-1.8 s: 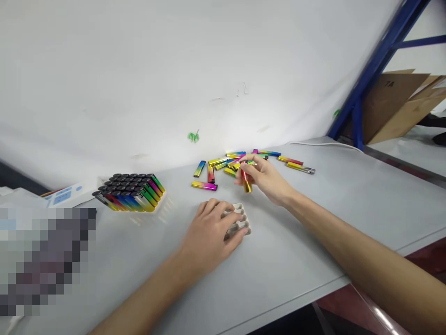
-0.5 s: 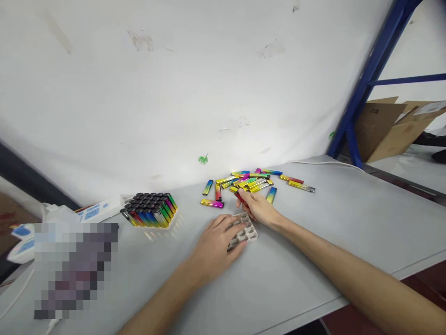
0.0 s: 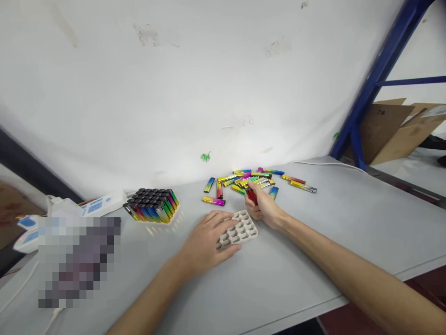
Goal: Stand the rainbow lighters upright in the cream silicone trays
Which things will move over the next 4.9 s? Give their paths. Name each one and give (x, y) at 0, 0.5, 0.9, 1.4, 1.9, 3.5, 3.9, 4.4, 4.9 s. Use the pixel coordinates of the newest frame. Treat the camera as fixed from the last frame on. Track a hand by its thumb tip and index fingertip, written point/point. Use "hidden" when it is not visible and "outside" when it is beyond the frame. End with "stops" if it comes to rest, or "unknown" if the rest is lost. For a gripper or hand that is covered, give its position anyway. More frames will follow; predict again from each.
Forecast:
red and gold lighter: (252, 196) (252, 196) (255, 194) (236, 204) (222, 219) (216, 215) (216, 215) stops
blue and gold lighter: (273, 194) (273, 194) (273, 194) (273, 194) (273, 194) (251, 197) (253, 197) (251, 197) (243, 194)
left hand: (238, 245)/(240, 224) (225, 257)/(218, 228) (231, 256)/(222, 226) (238, 259)/(229, 226) (240, 264)/(226, 231) (221, 218)/(214, 224) (220, 218)/(213, 225) (221, 221)/(216, 226) (220, 224)/(216, 227)
right hand: (246, 181)/(254, 203) (248, 183)/(255, 203) (251, 181)/(257, 199) (235, 201)/(238, 201) (224, 223)/(226, 211) (245, 185)/(245, 199) (249, 185)/(258, 203) (248, 186)/(257, 204) (243, 191)/(243, 196)

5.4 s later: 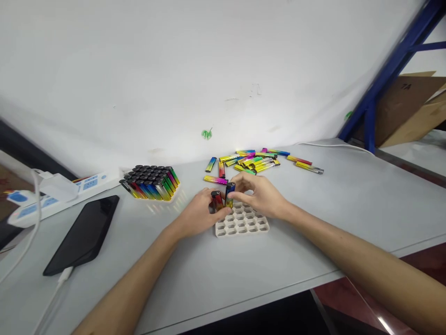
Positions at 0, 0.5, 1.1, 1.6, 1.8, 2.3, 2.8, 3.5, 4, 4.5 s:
cream silicone tray: (241, 220) (240, 219) (233, 215) (237, 218) stops
red and gold lighter: (218, 201) (215, 201) (209, 198) (211, 202) stops
blue and gold lighter: (229, 195) (226, 198) (219, 197) (222, 199) stops
silver and gold lighter: hidden hidden (273, 167) (259, 172) (251, 175) (263, 171) (256, 177) (245, 181) (233, 198) (232, 198)
left hand: (230, 207)/(222, 208) (231, 205)/(221, 203) (224, 204)/(212, 203) (230, 207)/(225, 203) (231, 206)/(228, 204) (232, 206)/(227, 204) (232, 205)/(225, 205) (232, 206)/(226, 207) (233, 209)/(220, 208) (234, 207)/(223, 205)
right hand: (228, 197)/(231, 190) (254, 166)/(254, 165) (271, 173)/(276, 167) unknown

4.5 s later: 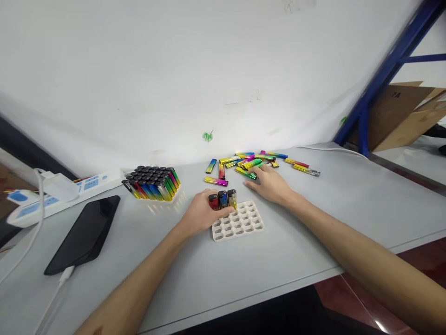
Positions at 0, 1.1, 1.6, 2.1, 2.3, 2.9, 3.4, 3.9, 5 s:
green and gold lighter: (245, 173) (259, 165) (265, 172) (264, 171) (263, 173) (246, 187) (238, 195) stops
magenta and gold lighter: (216, 181) (216, 181) (216, 181) (216, 181) (216, 181) (216, 181) (216, 181) (216, 181) (244, 176)
right hand: (247, 181)/(250, 174) (251, 166)/(255, 168) (260, 158)/(269, 177) (258, 158)/(267, 178) (258, 162)/(267, 178) (242, 180)/(245, 183) (236, 195)/(242, 189) (234, 200)/(240, 193) (246, 170)/(248, 172)

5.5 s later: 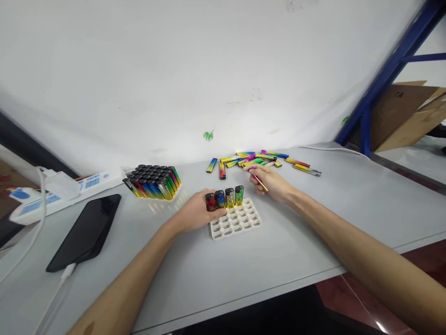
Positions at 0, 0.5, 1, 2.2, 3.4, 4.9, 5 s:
magenta and gold lighter: (259, 182) (256, 174) (257, 177) (265, 172) (247, 192) stops
left hand: (228, 211)/(219, 203) (229, 211)/(220, 206) (229, 210)/(220, 206) (154, 204)/(136, 199) (187, 225)/(184, 220) (218, 235)/(208, 207) (218, 235)/(208, 207)
right hand: (248, 170)/(245, 171) (250, 163)/(249, 175) (250, 161)/(254, 172) (259, 159)/(267, 176) (246, 194)/(249, 188) stops

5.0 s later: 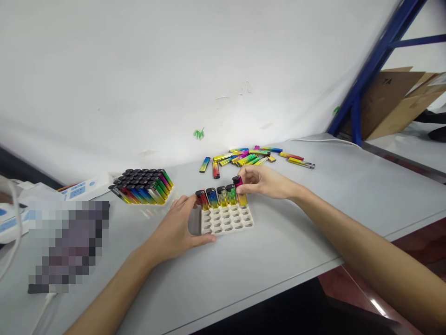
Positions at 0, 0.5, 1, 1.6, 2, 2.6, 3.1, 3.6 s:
cream silicone tray: (226, 218) (225, 216) (218, 213) stops
blue and gold lighter: (213, 198) (211, 197) (204, 195) stops
silver and gold lighter: (222, 196) (221, 195) (214, 193) stops
green and gold lighter: (231, 195) (230, 193) (223, 191) stops
silver and gold lighter: hidden hidden (262, 164) (254, 169) (251, 173) (252, 166) (256, 168) (256, 168)
left hand: (214, 237)/(202, 209) (210, 235)/(201, 205) (204, 232)/(195, 197) (206, 236)/(194, 212) stops
right hand: (238, 191)/(243, 186) (238, 197)/(244, 190) (254, 167)/(259, 169) (246, 171)/(244, 169) (243, 172)/(251, 181) (244, 164)/(249, 169) (253, 157)/(263, 173) (253, 158)/(262, 175)

